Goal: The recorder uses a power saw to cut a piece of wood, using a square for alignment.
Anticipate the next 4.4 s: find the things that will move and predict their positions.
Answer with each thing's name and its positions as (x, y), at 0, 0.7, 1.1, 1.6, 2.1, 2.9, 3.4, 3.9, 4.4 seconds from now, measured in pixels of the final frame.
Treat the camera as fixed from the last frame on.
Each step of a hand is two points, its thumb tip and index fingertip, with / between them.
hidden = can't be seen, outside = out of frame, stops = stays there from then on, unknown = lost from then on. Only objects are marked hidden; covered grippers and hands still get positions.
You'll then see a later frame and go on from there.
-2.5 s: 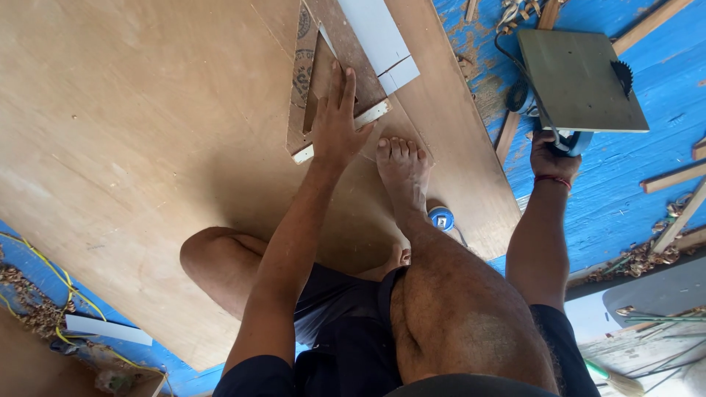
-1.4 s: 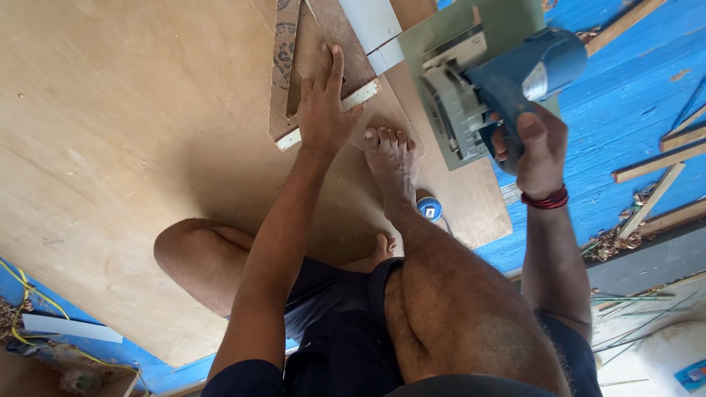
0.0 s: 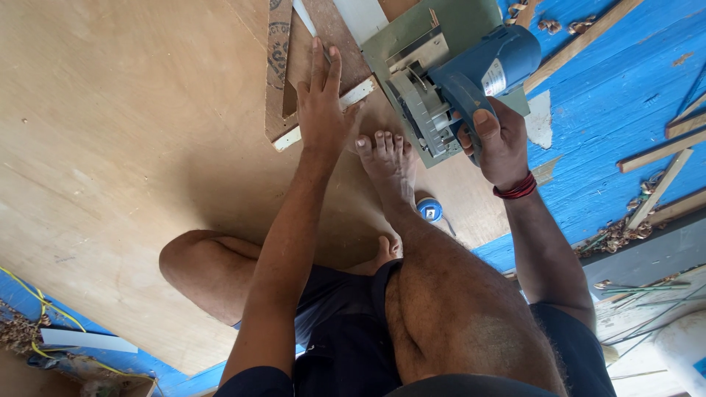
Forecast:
blue circular saw with green base plate: (450, 77) (443, 72) (441, 70) (436, 65) (494, 79) (445, 80) (442, 79) (440, 78) (490, 89)
wooden triangular square: (313, 66) (314, 70) (314, 71) (313, 71) (313, 73) (314, 77) (313, 80) stops
right hand: (486, 121)/(460, 121) (475, 108)/(458, 122) (472, 102)/(451, 113) (468, 93)/(448, 104) (521, 111)/(494, 112) (480, 116)/(460, 126) (475, 107)/(454, 117) (469, 93)/(450, 108) (528, 102)/(499, 117)

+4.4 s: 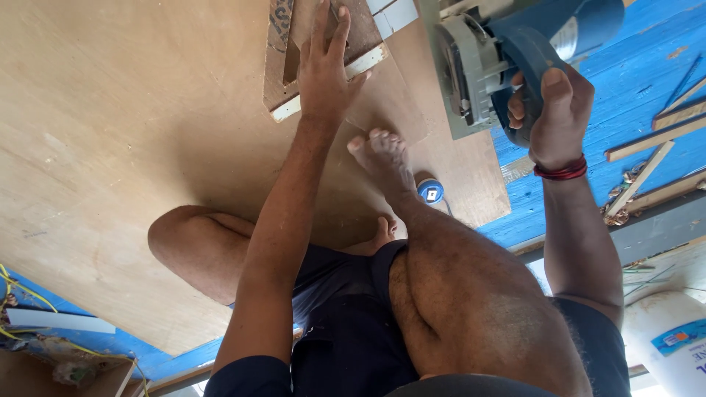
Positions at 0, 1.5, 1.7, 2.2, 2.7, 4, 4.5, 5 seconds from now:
blue circular saw with green base plate: (513, 57) (466, 44) (463, 41) (525, 55) (467, 54) (458, 41) (456, 34) (479, 55)
right hand: (557, 70)/(517, 90) (500, 65)/(469, 80) (497, 57)/(469, 72) (567, 77)/(526, 91) (509, 86)/(478, 97) (499, 42)/(471, 67) (492, 36)/(466, 51) (516, 83)/(495, 99)

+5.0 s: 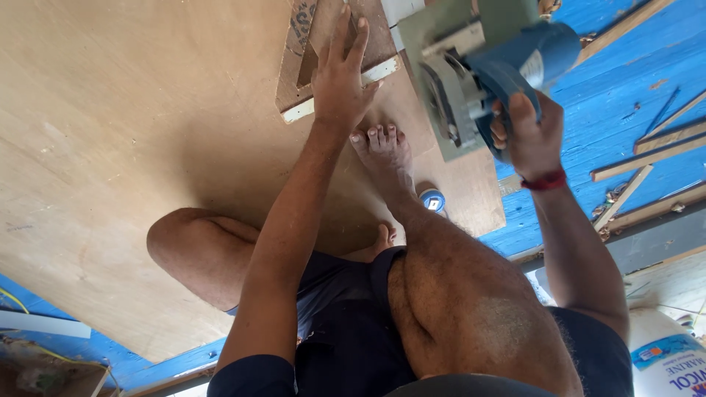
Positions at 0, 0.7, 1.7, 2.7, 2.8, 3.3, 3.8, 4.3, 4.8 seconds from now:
blue circular saw with green base plate: (485, 68) (520, 79) (474, 59) (458, 59) (459, 60) (463, 64) (462, 68) (457, 72) (456, 74)
wooden triangular square: (327, 50) (330, 48) (326, 53) (324, 61) (325, 62) (325, 62) (324, 65) (325, 70) (324, 72)
left hand: (377, 85)/(364, 18) (380, 85)/(364, 19) (379, 87)/(364, 23) (383, 77)/(365, 23) (383, 77)/(364, 23) (383, 79)/(365, 23) (382, 76)/(365, 25) (388, 73)/(366, 33) (385, 74)/(365, 37)
right hand: (521, 96)/(499, 111) (559, 104)/(528, 115) (498, 77)/(479, 95) (507, 47)/(480, 66) (506, 46)/(481, 65) (504, 57)/(482, 81) (503, 59)/(483, 81) (510, 47)/(490, 64) (491, 52)/(476, 50)

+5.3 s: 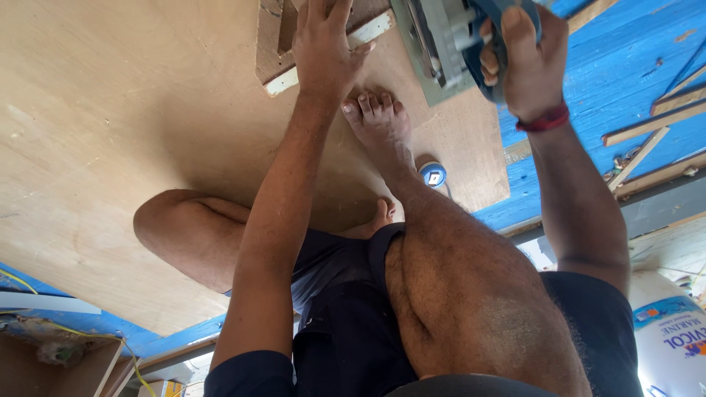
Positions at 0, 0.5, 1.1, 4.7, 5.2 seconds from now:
blue circular saw with green base plate: (463, 42) (557, 54) (551, 20) (510, 59) (601, 35)
wooden triangular square: (309, 35) (318, 21) outside hidden (315, 25)
right hand: (516, 22)/(490, 46) (631, 54)/(580, 71) outside/(625, 3) (572, 61)/(534, 78) (702, 51)/(653, 61)

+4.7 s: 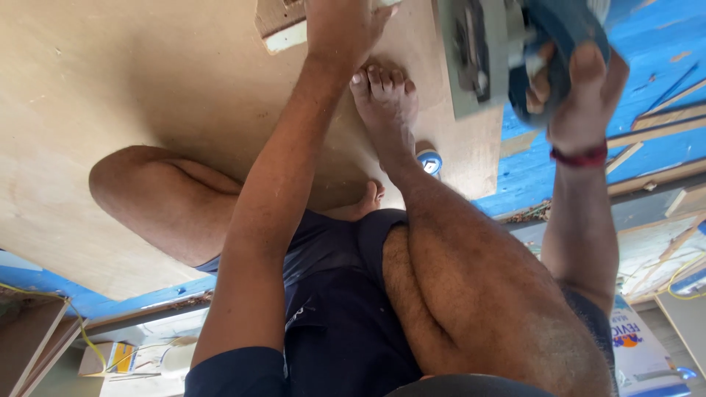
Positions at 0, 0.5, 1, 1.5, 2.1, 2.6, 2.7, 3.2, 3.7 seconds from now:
blue circular saw with green base plate: (518, 50) (603, 38) (641, 52) (634, 63) stops
right hand: (600, 57)/(552, 71) (701, 65)/(656, 69) (355, 67)/(355, 52) (403, 75)/(405, 56) outside outside outside outside outside

